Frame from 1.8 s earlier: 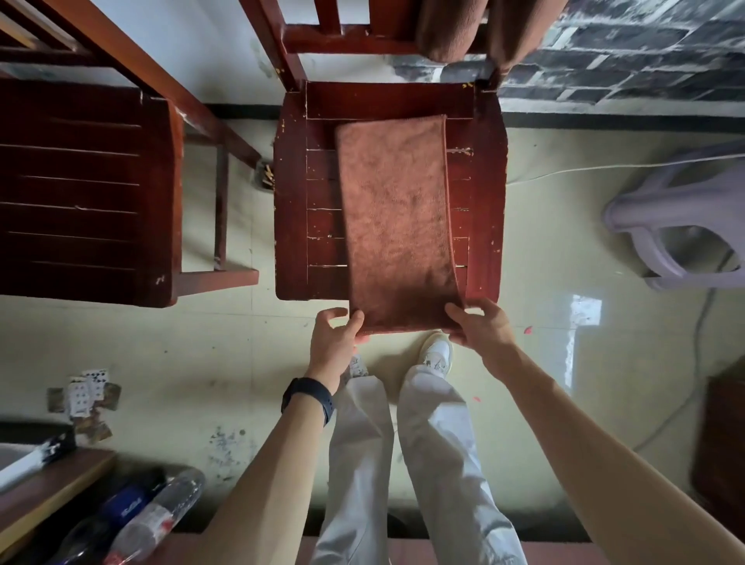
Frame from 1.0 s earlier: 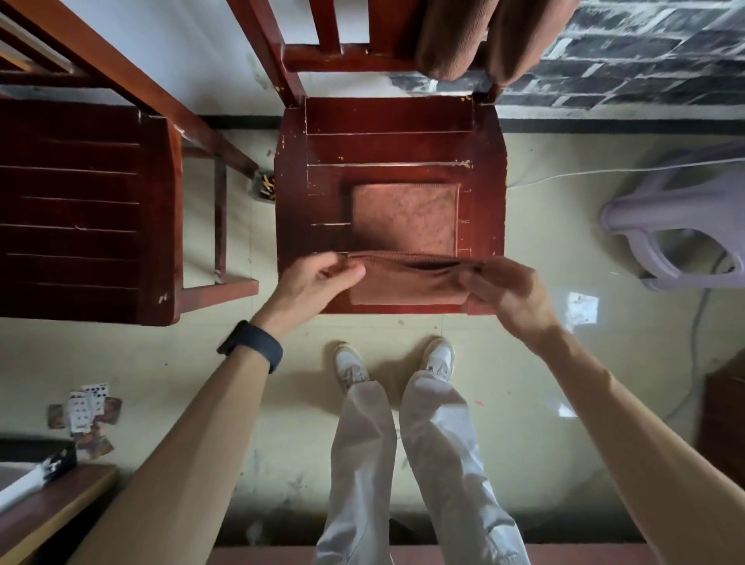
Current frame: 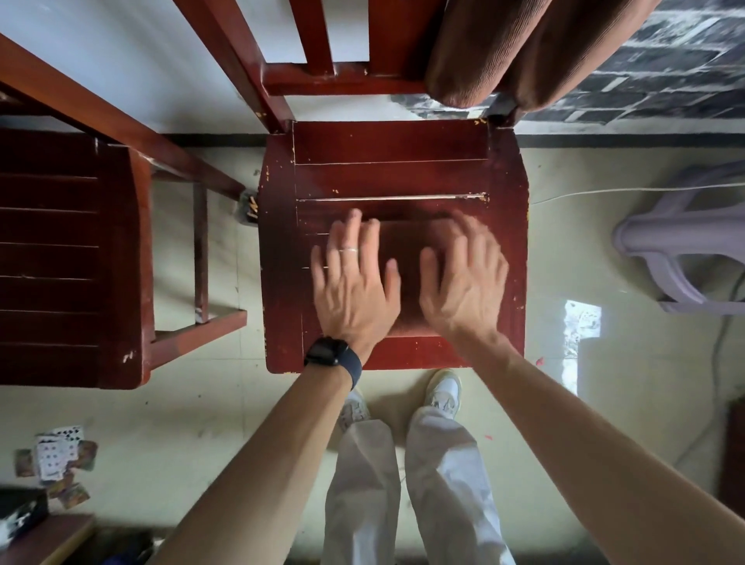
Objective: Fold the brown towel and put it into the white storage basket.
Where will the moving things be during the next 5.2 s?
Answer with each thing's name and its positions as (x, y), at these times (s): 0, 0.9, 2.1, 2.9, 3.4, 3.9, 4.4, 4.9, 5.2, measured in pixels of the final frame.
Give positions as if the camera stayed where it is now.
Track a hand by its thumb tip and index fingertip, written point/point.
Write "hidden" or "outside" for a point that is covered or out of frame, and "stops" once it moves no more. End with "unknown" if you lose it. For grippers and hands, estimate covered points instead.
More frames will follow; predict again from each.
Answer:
brown towel: (407, 277) (420, 289) hidden hidden outside outside outside outside outside
left hand: (388, 264)/(368, 226) (375, 278)/(368, 280) unknown
right hand: (432, 251)/(450, 222) (456, 280)/(465, 265) unknown

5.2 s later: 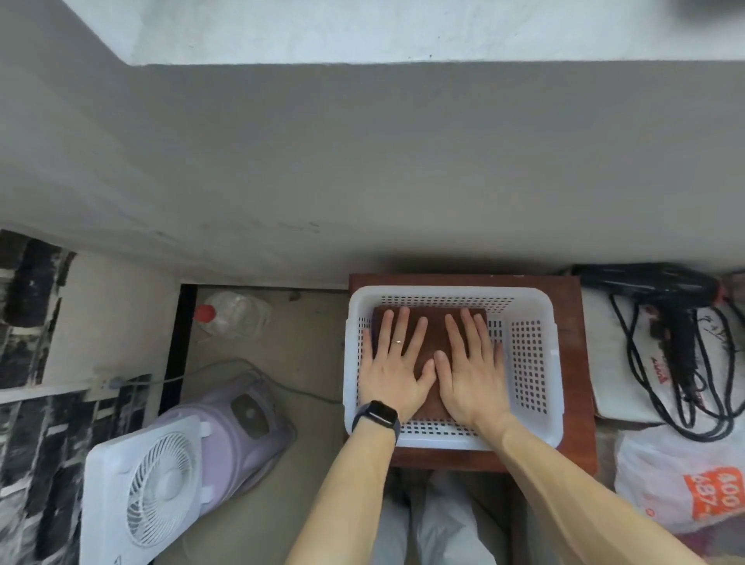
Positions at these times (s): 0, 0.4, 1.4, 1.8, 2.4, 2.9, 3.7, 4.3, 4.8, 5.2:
brown towel: (432, 359) (420, 395) hidden hidden hidden hidden hidden hidden hidden hidden
left hand: (430, 358)/(418, 318) (313, 441)/(306, 386) unknown
right hand: (442, 352)/(453, 319) (383, 440)/(383, 393) unknown

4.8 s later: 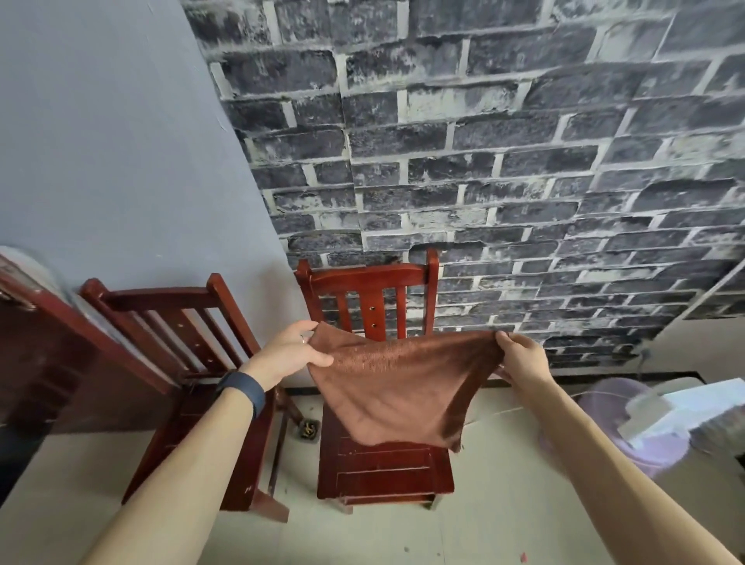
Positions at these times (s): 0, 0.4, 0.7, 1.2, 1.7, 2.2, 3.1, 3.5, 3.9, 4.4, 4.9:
brown towel with white tag: (402, 384) (395, 384) (390, 435) (381, 452) (382, 437) (385, 436) (387, 430) (383, 421) (381, 430) (378, 426) (376, 418)
left hand: (333, 362)/(329, 335) (316, 379)/(320, 361) (304, 422)/(304, 423) (319, 396)/(317, 406) (332, 378)/(330, 378) (334, 478)/(326, 482) (330, 484)/(324, 486) (321, 461)/(321, 464) (318, 453)/(314, 446) (316, 432)/(313, 431) (296, 379)/(293, 382)
right hand: (500, 335)/(490, 343) (481, 363)/(480, 341) (470, 417)/(470, 415) (436, 395)/(435, 398) (428, 377)/(427, 374) (430, 482)/(437, 485) (432, 482)/(433, 484) (437, 462)/(441, 462) (452, 467)/(447, 456) (440, 434)/(440, 431) (453, 373)/(449, 371)

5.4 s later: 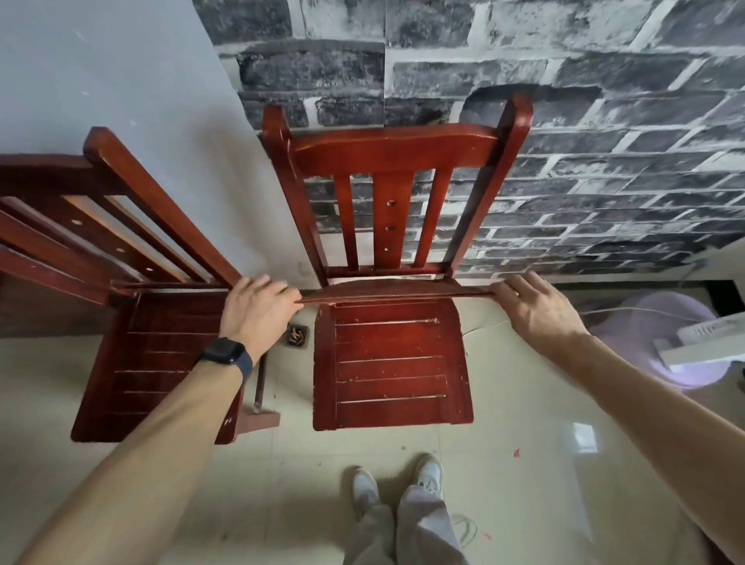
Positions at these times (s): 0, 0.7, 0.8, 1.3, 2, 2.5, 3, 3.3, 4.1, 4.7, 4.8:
brown towel with white tag: (393, 291) (388, 384) (389, 380) (388, 376) (387, 376) (396, 359) (387, 356) (388, 371) (390, 382) (393, 377) (392, 376)
left hand: (293, 304)/(288, 302) (327, 389)/(322, 390) (329, 365)/(326, 367) (324, 344)/(320, 346) (355, 374)/(340, 352) (382, 325)/(392, 300) (381, 419)/(377, 432) (376, 437)/(370, 445) (365, 386)/(363, 391) (360, 346)/(357, 356) (360, 346)/(354, 354)
right hand: (514, 298)/(504, 290) (464, 394)/(467, 394) (456, 367)/(461, 371) (449, 340)/(450, 341) (414, 366)/(422, 344) (423, 408)/(439, 392) (435, 411)/(440, 410) (433, 426)/(441, 425) (420, 379)/(420, 383) (423, 344)/(423, 350) (422, 344)/(425, 351)

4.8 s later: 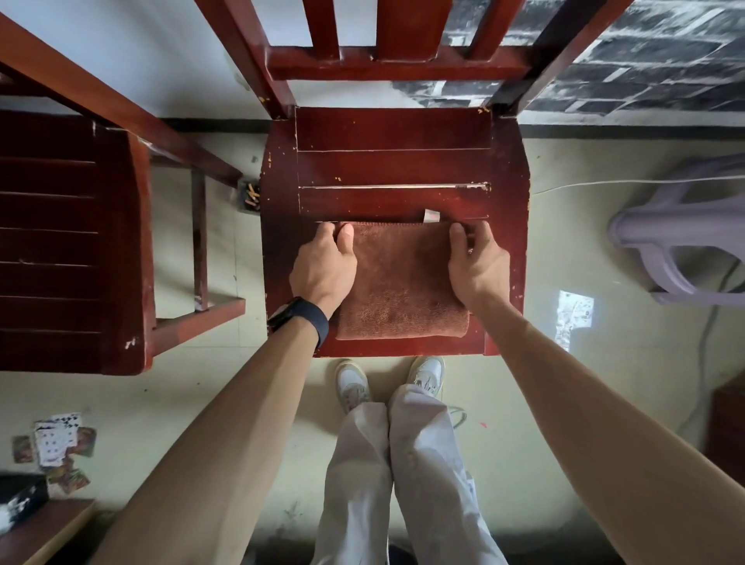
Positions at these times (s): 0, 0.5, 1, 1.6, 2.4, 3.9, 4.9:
brown towel with white tag: (402, 280) (403, 280) (402, 279) (401, 280) (406, 280) hidden outside
left hand: (345, 225)/(335, 236) (346, 237)/(323, 229) (389, 283)/(378, 236) (358, 280)/(320, 240) (358, 276)/(350, 264) unknown
right hand: (461, 224)/(461, 236) (471, 224)/(487, 246) (417, 273)/(438, 229) (475, 278)/(503, 258) (452, 282)/(457, 264) unknown

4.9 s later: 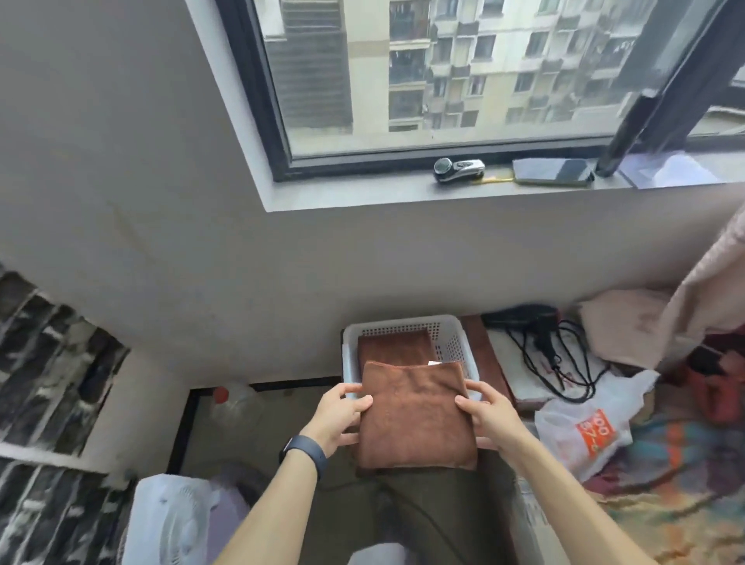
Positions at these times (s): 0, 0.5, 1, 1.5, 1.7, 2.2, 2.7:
brown towel with white tag: (416, 416) (402, 363) (400, 358) (398, 355) (398, 359) (395, 361) (400, 356)
left hand: (371, 398)/(367, 388) (365, 357)/(363, 351) (364, 349)/(358, 347) (394, 352)/(382, 330) (394, 356)/(385, 334) (393, 359)/(382, 337) (386, 342)/(384, 315)
right hand: (456, 401)/(455, 387) (434, 346)/(432, 340) (428, 339)/(428, 335) (403, 350)/(405, 331) (405, 359)/(408, 337) (402, 356)/(404, 340) (409, 335)/(407, 326)

